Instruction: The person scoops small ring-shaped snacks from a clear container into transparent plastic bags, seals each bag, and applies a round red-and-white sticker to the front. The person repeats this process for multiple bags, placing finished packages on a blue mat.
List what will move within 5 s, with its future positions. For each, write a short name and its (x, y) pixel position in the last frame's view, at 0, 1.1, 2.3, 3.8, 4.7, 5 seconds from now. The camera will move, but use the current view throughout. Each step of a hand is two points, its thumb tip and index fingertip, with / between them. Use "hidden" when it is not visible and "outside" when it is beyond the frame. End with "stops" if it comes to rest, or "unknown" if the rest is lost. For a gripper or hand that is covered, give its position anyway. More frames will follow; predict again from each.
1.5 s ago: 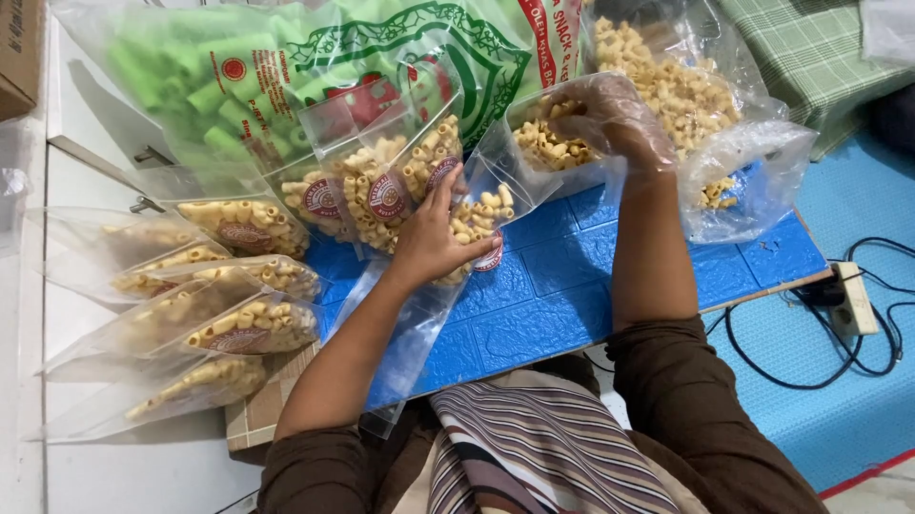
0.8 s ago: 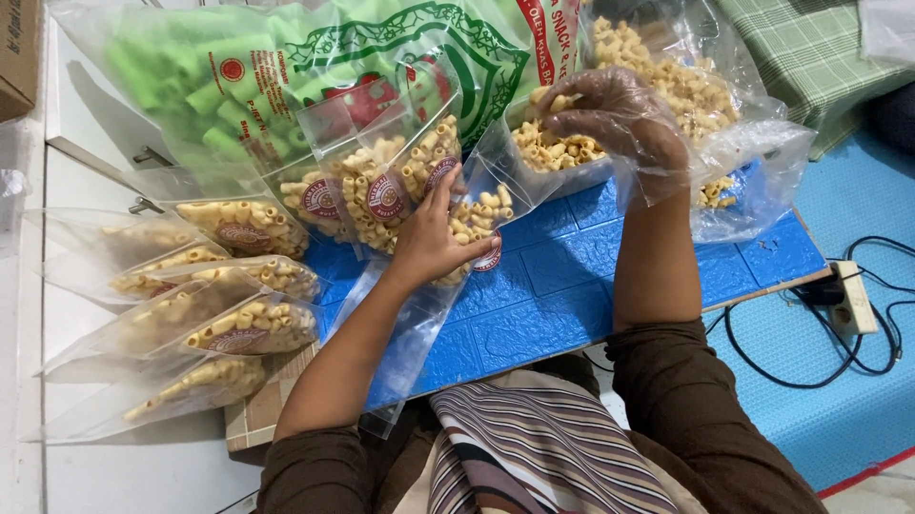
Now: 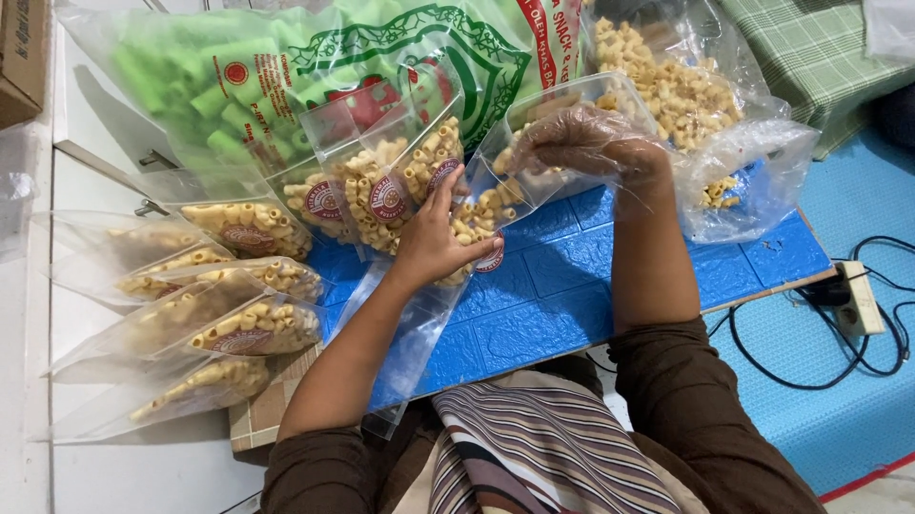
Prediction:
right hand: (541, 153)/(514, 160) (555, 167)/(542, 146) (526, 121)/(512, 136) (543, 168)/(537, 152) (533, 133)/(528, 122) (524, 141)/(511, 133)

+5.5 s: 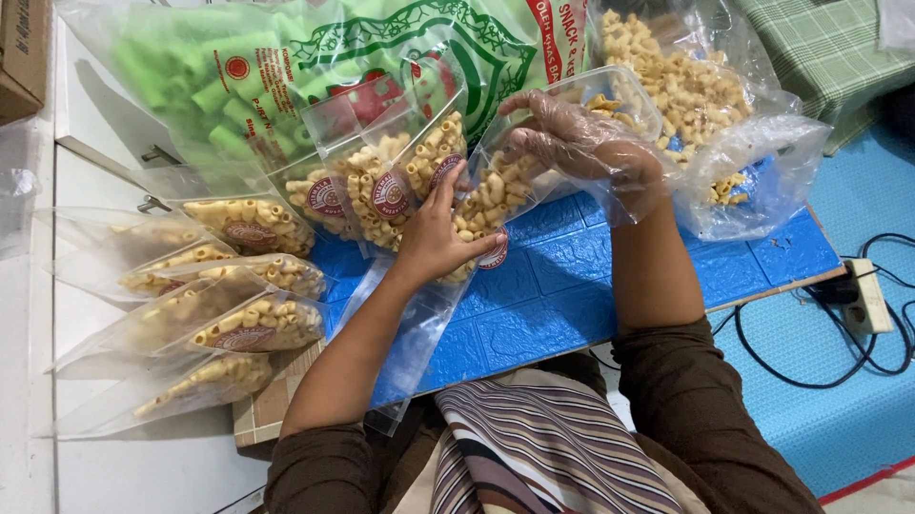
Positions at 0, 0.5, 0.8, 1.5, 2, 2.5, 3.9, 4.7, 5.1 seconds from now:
clear plastic bag of snacks: (493, 194) (494, 192) (494, 192) (491, 193) (458, 161) (454, 174) (474, 198) (480, 188) (477, 187)
left hand: (506, 238)/(464, 161) (507, 239)/(465, 160) (506, 239)/(465, 160) (505, 239)/(465, 162) (489, 220)/(408, 133) (497, 223)/(395, 144) (460, 203)/(460, 174) (495, 237)/(458, 180) (497, 228)/(459, 174)
right hand: (518, 136)/(496, 116) (504, 122)/(501, 117) (508, 116)/(503, 108) (543, 93)/(492, 83) (581, 100)/(524, 62) (493, 158)/(485, 149) (524, 140)/(507, 118) (541, 163)/(543, 135) (533, 155)/(545, 134)

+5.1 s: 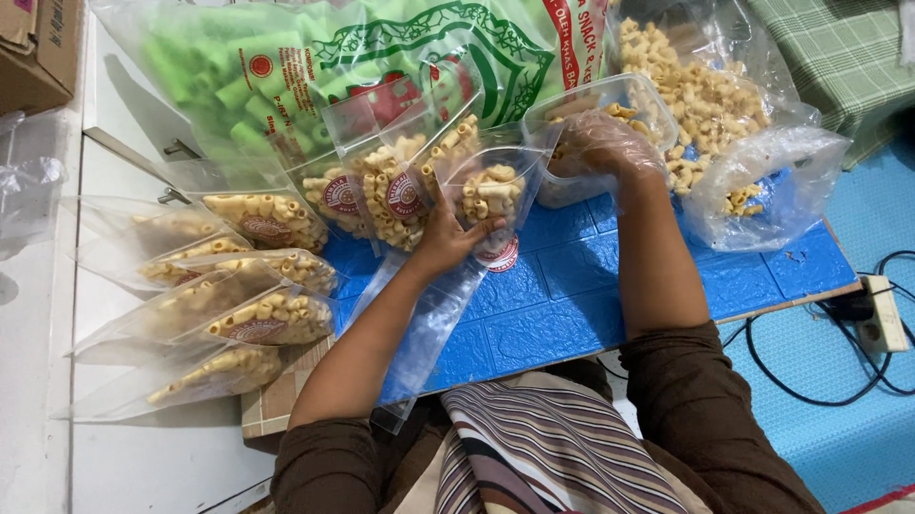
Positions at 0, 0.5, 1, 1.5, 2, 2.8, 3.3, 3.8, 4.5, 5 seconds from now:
clear plastic bag of snacks: (490, 191) (491, 192) (492, 190) (490, 188) (491, 187) (485, 202) (470, 197) (514, 185) (523, 151) (531, 149)
left hand: (509, 233)/(473, 178) (499, 225)/(440, 178) (500, 224)/(444, 169) (507, 224)/(444, 162) (508, 225)/(443, 161) (489, 199)/(463, 165) (456, 183)/(448, 161) (492, 205)/(469, 152) (520, 233)/(498, 169) (510, 225)/(497, 178)
right hand: (547, 161)/(559, 140) (574, 121)/(568, 114) (552, 101)/(553, 93) (489, 154)/(484, 148) (488, 141)/(488, 136) (480, 167)/(473, 149) (487, 152)/(481, 142) (533, 117)/(534, 125) (555, 120)/(550, 130) (551, 124)/(566, 109)

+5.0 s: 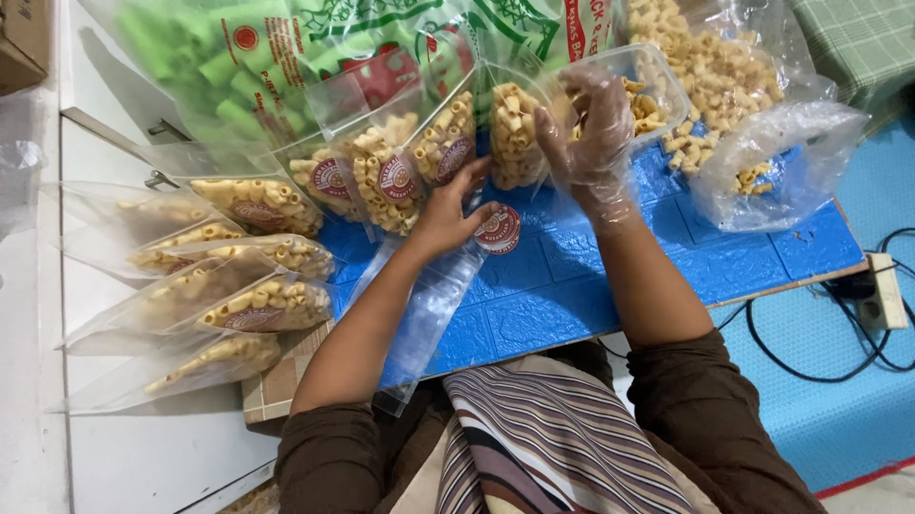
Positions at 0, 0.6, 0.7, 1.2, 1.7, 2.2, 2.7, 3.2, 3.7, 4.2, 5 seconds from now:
round red-and-white sticker: (497, 228) (501, 240) (508, 249) (500, 201) (495, 200) (583, 155) (601, 120) (597, 117) (604, 116) (526, 150) (510, 144)
empty clear plastic bag: hidden hidden hidden hidden hidden (429, 299) (433, 282) (435, 279) (450, 258) (455, 200) (465, 208)
left hand: (502, 207)/(489, 157) (502, 270)/(513, 210) (508, 281)/(523, 222) (514, 235)/(505, 166) (509, 218)/(502, 176) (477, 227)/(480, 192) (449, 214)/(461, 206) (449, 216)/(466, 202) (473, 215)/(483, 219) (443, 165)/(431, 153) (467, 177)/(464, 163)
right hand: (543, 100)/(560, 83) (657, 82)/(632, 63) (659, 82)/(630, 65) (598, 137)/(590, 158) (500, 196)/(501, 189) (595, 144)/(589, 148) (612, 117)/(605, 117) (609, 115)/(607, 114) (614, 114)/(607, 118) (537, 153)/(540, 159) (522, 143)/(522, 149)

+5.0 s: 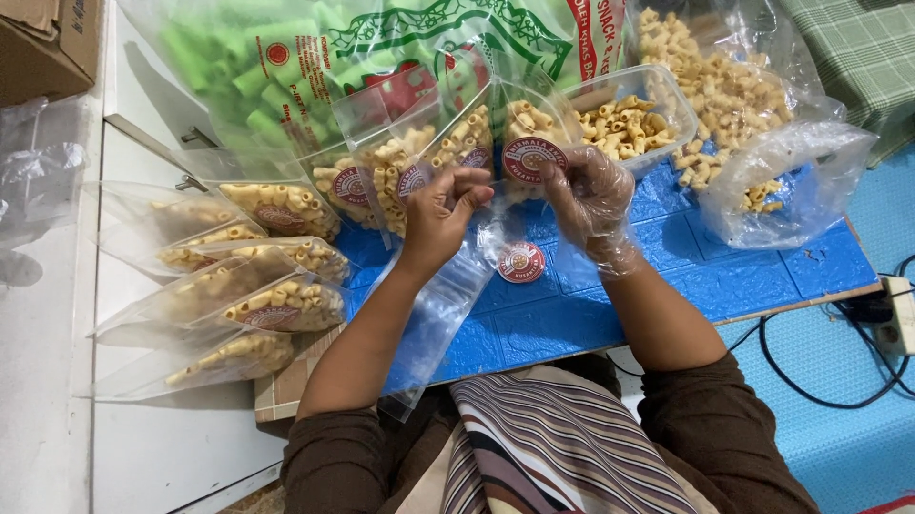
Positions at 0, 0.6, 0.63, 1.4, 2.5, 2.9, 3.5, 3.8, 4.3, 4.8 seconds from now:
round red-and-white sticker: (533, 160) (521, 166) (521, 166) (525, 166) (524, 168) (511, 171) stops
left hand: (491, 191)/(488, 177) (490, 190)/(480, 166) (488, 189)/(480, 168) (488, 187)/(480, 168) (490, 186)/(485, 177) (491, 186)/(472, 147) (479, 177)/(465, 166) (473, 174)/(452, 178) (475, 176)/(454, 178) (486, 181)/(449, 149)
right hand: (547, 159)/(546, 164) (531, 163)/(536, 165) (531, 164)/(537, 167) (536, 163)/(541, 167) (537, 164)/(542, 171) (529, 166)/(526, 160) (528, 168)/(523, 161) (529, 168)/(524, 160) (527, 168)/(526, 162) (513, 167)/(521, 161)

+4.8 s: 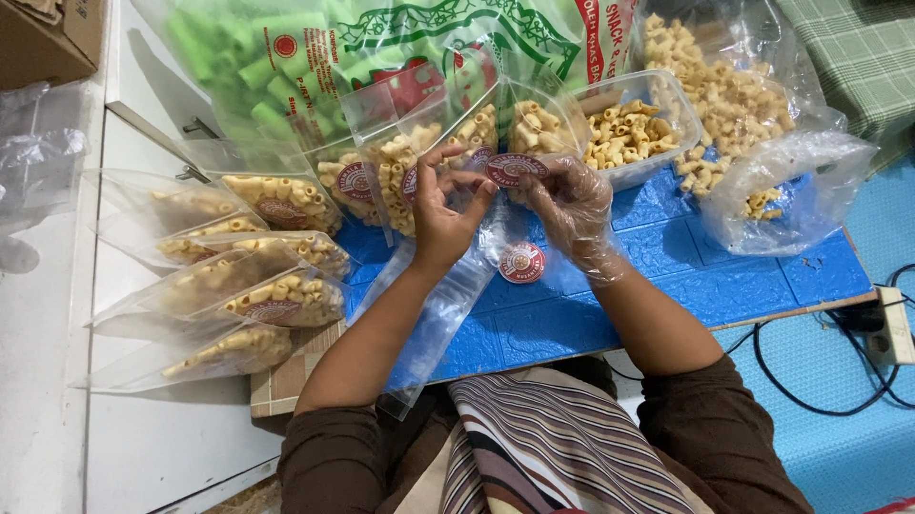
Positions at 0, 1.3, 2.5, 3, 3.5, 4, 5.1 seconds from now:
round red-and-white sticker: (516, 170) (511, 171) (507, 171) (500, 175) (498, 181) (493, 191) (469, 195)
left hand: (492, 181)/(457, 147) (490, 183)/(460, 160) (497, 186)/(482, 174) (503, 191)/(487, 174) stops
right hand: (520, 168)/(528, 162) (513, 175)/(524, 171) (507, 174)/(516, 166) (525, 170)/(527, 164) (519, 163)/(522, 155) (504, 180)/(508, 172) (493, 198)/(492, 187)

